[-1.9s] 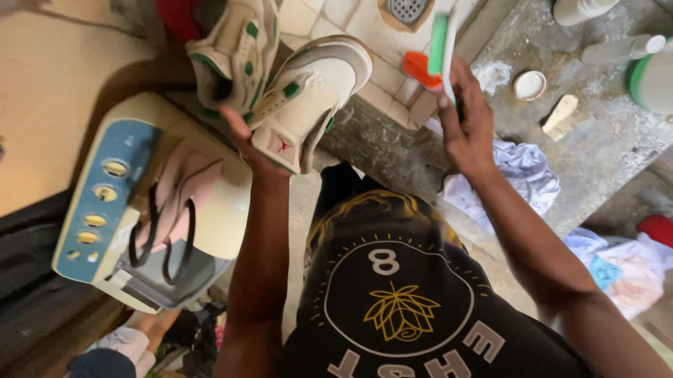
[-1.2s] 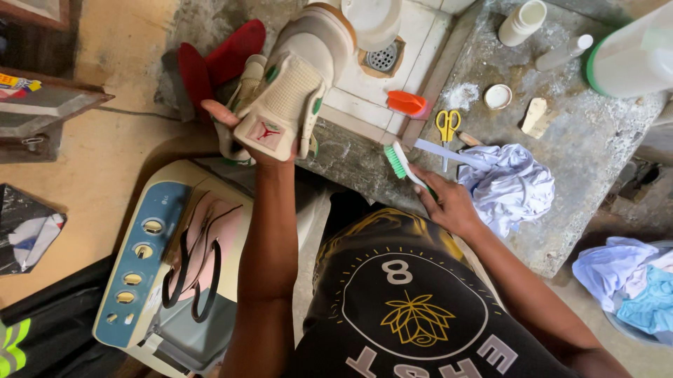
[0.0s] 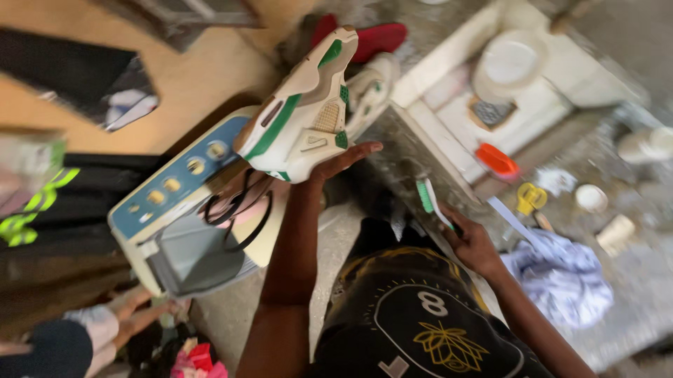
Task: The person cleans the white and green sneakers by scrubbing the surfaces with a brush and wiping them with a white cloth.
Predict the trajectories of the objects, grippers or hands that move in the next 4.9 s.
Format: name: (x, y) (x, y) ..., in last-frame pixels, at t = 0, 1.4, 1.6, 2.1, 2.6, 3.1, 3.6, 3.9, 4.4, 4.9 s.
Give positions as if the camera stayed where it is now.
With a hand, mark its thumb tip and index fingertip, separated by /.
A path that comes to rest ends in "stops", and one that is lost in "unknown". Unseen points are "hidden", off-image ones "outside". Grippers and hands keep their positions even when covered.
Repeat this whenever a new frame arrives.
white and green sneaker: (302, 110) (176, 292) (167, 293) (184, 260) (168, 269) (223, 263) (230, 246) (239, 262) (311, 267) (302, 280)
white scrub brush with green bristles: (432, 203) (415, 191) (415, 189) (408, 190) (410, 195) (265, 214) (195, 278) (157, 262) (171, 274) (182, 303)
left hand: (356, 132)/(352, 101) (230, 248)/(234, 237) (206, 258)/(206, 245) (141, 344)/(156, 307) (130, 358)/(130, 312) (287, 242)/(240, 232) (286, 243)/(254, 227) (291, 250)/(260, 224) (322, 316)/(312, 285) (300, 338)/(299, 293)
right hand: (443, 229)/(441, 201) (434, 207)/(426, 188) (433, 204)/(426, 185) (427, 206)/(417, 185) (429, 209)/(417, 189) (316, 217)/(275, 204) (254, 266)/(205, 261) (225, 254)/(177, 240) (222, 261)/(195, 259) (226, 280)/(201, 288)

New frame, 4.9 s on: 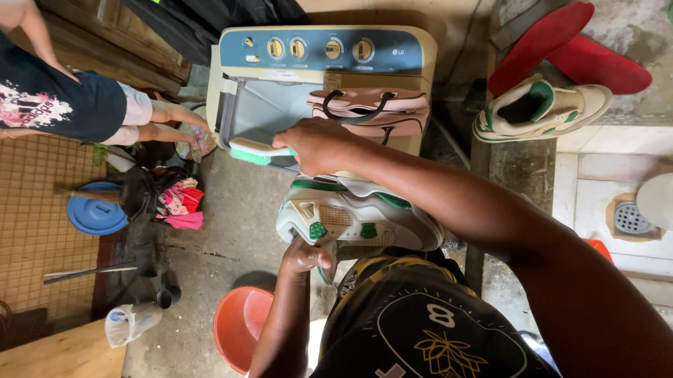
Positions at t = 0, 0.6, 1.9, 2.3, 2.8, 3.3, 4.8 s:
white and green sneaker: (355, 215) (374, 210) (570, 226) (553, 228) (549, 208) (542, 228) (576, 263)
white scrub brush with green bristles: (261, 152) (385, 113) (607, 332) (538, 308) (563, 318) (557, 360) (557, 360)
left hand: (324, 262)/(338, 220) (351, 258)/(360, 213) (542, 165)/(566, 193) (523, 165)/(553, 186) (517, 158)/(528, 171) (532, 182)/(538, 204) (527, 272)/(532, 269)
right hand: (308, 165)/(279, 151) (408, 150)/(400, 119) (558, 339)/(587, 329) (509, 321)/(531, 313) (528, 329)/(556, 328) (550, 254)/(565, 245) (567, 299)/(583, 309)

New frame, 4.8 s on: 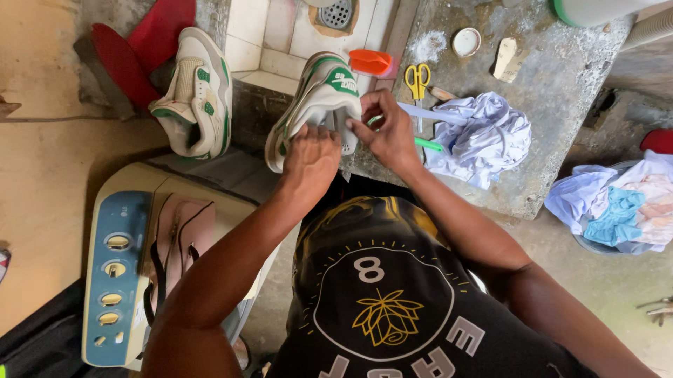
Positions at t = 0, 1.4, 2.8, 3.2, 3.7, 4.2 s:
white and green sneaker: (316, 105) (271, 130) (277, 128) (279, 126) (284, 134) (270, 138)
left hand: (327, 148)/(327, 139) (291, 132)/(262, 108) (199, 119)/(209, 105) (208, 106)/(218, 95) (218, 114)/(227, 100) (262, 153)/(234, 131)
right hand: (349, 123)/(363, 107) (333, 118)/(341, 124) (338, 112)/(342, 104) (326, 122)/(318, 113) (331, 127)/(321, 123) (297, 138)/(299, 135)

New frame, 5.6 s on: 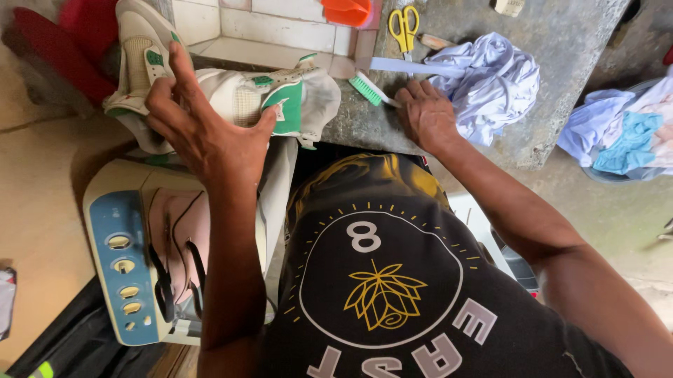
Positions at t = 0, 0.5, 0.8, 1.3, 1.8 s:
white and green sneaker: (268, 103) (262, 95) (253, 93) (269, 79) (297, 104)
white scrub brush with green bristles: (379, 92) (365, 88) (357, 86) (340, 80) (315, 107)
left hand: (272, 116)/(175, 57) (264, 110)/(159, 58) (264, 101)/(154, 54) (259, 76)/(177, 23) (283, 87)/(240, 33)

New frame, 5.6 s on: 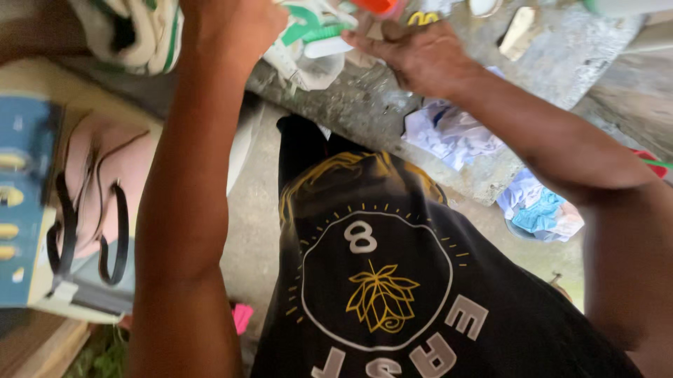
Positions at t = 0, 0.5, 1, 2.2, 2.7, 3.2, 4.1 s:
white and green sneaker: hidden hidden (283, 38) (258, 53) (273, 33) (283, 27) (313, 33)
white scrub brush with green bristles: (331, 45) (364, 53) (364, 68) hidden hidden (345, 72) (361, 78)
right hand: (400, 69)/(361, 40) (395, 78)/(373, 43) (380, 92)/(379, 56) outside unknown

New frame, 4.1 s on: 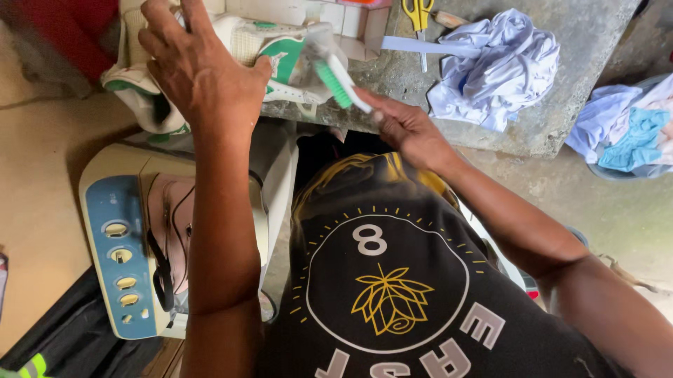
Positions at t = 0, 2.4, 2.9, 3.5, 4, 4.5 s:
white and green sneaker: (276, 61) (285, 60) (297, 68) (300, 59) (307, 88) (301, 91)
white scrub brush with green bristles: (342, 84) outside (338, 92) (341, 86) (370, 112) (346, 108)
left hand: (265, 57)/outside (267, 53)/outside (256, 42)/outside (259, 45)/outside (289, 97)/(264, 23) (290, 103)/(257, 39)
right hand: (371, 118)/(354, 96) (420, 13)/outside (382, 96)/(340, 67) (384, 103)/(352, 71) (392, 138)/(360, 108) (380, 133)/(350, 109)

